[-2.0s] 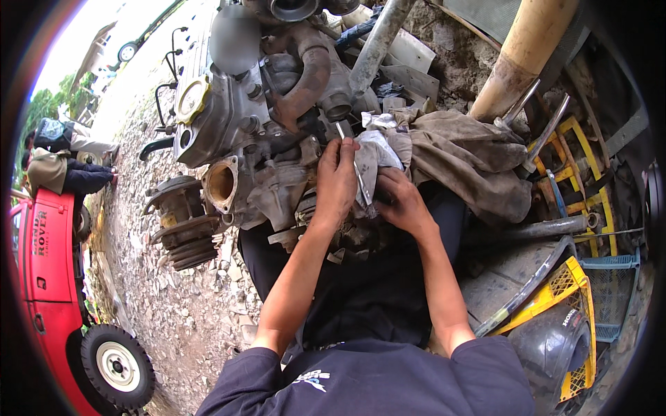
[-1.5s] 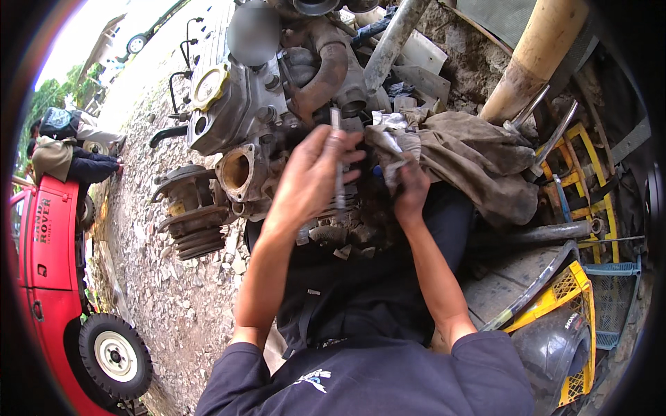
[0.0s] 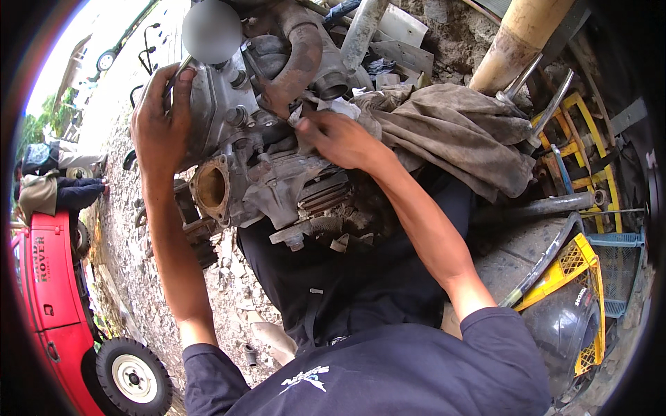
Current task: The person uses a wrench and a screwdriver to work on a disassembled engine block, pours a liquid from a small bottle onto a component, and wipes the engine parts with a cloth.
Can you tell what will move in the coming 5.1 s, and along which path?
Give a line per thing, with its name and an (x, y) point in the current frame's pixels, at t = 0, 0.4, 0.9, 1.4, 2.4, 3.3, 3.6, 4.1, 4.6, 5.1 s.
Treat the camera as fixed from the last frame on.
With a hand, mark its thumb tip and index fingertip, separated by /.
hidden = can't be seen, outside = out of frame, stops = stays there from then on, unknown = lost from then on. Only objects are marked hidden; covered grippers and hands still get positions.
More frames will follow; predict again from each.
chrome socket wrench: (172, 83) (176, 76) (175, 80) (165, 84) (169, 85) (171, 85) (179, 79) (188, 79) (186, 83) (183, 84)
left hand: (189, 73)/(182, 70) (195, 73)/(187, 68) (188, 75)/(186, 71) (177, 80)/(184, 76) (179, 79)/(183, 77) (189, 78)/(187, 77) (193, 76)/(191, 76) (203, 72)/(195, 71) (204, 75)/(195, 75) (201, 77)/(193, 79)
right hand: (296, 126)/(307, 123) (298, 118)/(307, 122) (318, 122)/(316, 123) (352, 135)/(343, 140) (302, 139)/(308, 105) (302, 127)/(317, 105) (303, 108)/(314, 81) (294, 103)/(306, 84) (295, 107)/(307, 81) (281, 124)/(303, 92)

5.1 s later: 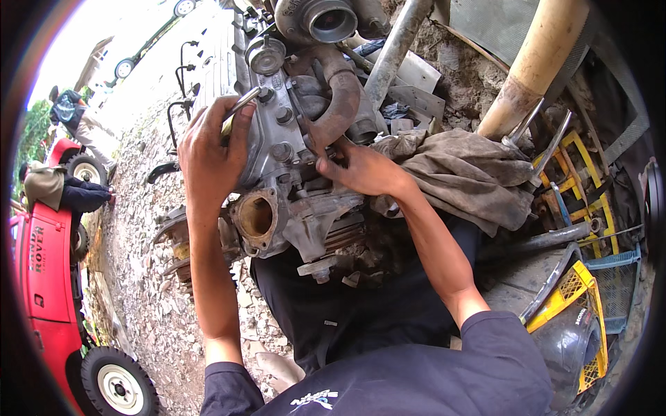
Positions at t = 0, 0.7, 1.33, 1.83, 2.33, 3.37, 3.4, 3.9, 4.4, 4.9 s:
dirty brown cloth: (455, 173) (455, 174) (456, 175) (458, 172) (461, 170) (455, 176) (455, 176) (455, 174) (457, 171) (448, 153)
left hand: (249, 110)/(239, 109) (246, 107)/(236, 106) (244, 105)/(237, 105) (239, 108)/(235, 106) (237, 108)/(232, 105) (243, 109)/(236, 107) (243, 109)/(237, 107) (235, 112)/(238, 108) (246, 111)/(241, 109) (249, 111)/(239, 109)
right hand: (315, 165)/(331, 134) (319, 164)/(344, 127) (318, 163)/(336, 127) (340, 180)/(345, 154) (325, 171)/(335, 145) (387, 151)/(375, 151) (396, 150)/(383, 149) (347, 159)/(347, 156) (427, 138)/(416, 135) (373, 73)/(369, 67)

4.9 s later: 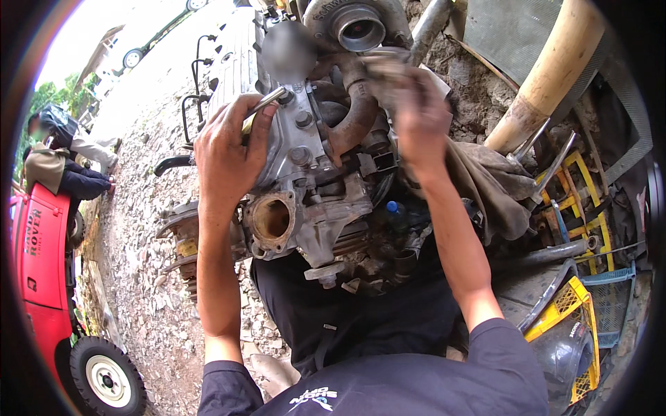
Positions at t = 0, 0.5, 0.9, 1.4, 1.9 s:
dirty brown cloth: (462, 168) (453, 159) (459, 170) (460, 170) (456, 174)
right hand: (397, 84)/(393, 77) (324, 102)/(338, 95) (337, 89)/(334, 85) (340, 76)/(349, 79) (379, 94)/(380, 91)

